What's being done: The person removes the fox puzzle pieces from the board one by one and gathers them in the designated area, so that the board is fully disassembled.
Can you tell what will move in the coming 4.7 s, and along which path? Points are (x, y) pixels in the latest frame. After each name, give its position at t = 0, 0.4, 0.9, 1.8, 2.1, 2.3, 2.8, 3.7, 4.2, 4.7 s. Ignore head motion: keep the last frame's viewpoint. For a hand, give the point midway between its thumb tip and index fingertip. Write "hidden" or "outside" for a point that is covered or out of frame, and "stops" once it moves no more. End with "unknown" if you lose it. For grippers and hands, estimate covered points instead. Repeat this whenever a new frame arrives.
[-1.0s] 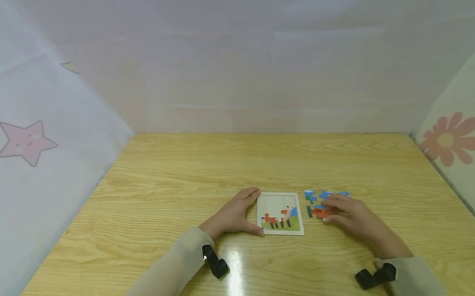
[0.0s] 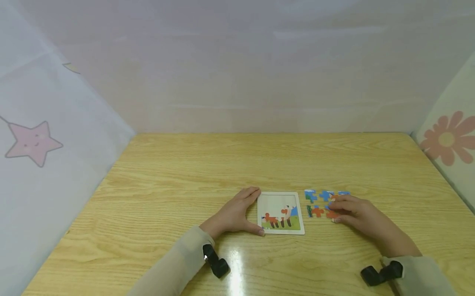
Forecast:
right hand: (326, 215) (326, 216) (326, 213) (301, 207) (290, 207) (286, 210) (279, 213) stops

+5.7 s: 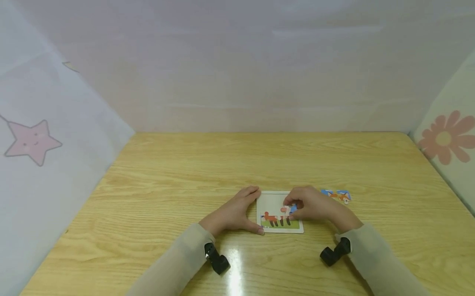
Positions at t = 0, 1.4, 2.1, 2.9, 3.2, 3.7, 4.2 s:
white and blue fox chest puzzle piece: (289, 210) (300, 209) (321, 209) (346, 212) stops
right hand: (280, 213) (294, 210) (314, 210) (338, 215) (341, 216) stops

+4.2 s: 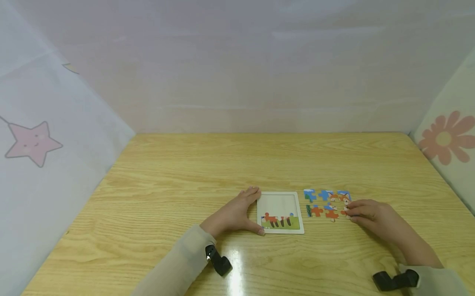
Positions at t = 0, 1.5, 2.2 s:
right hand: (343, 218) (317, 204) (287, 209)

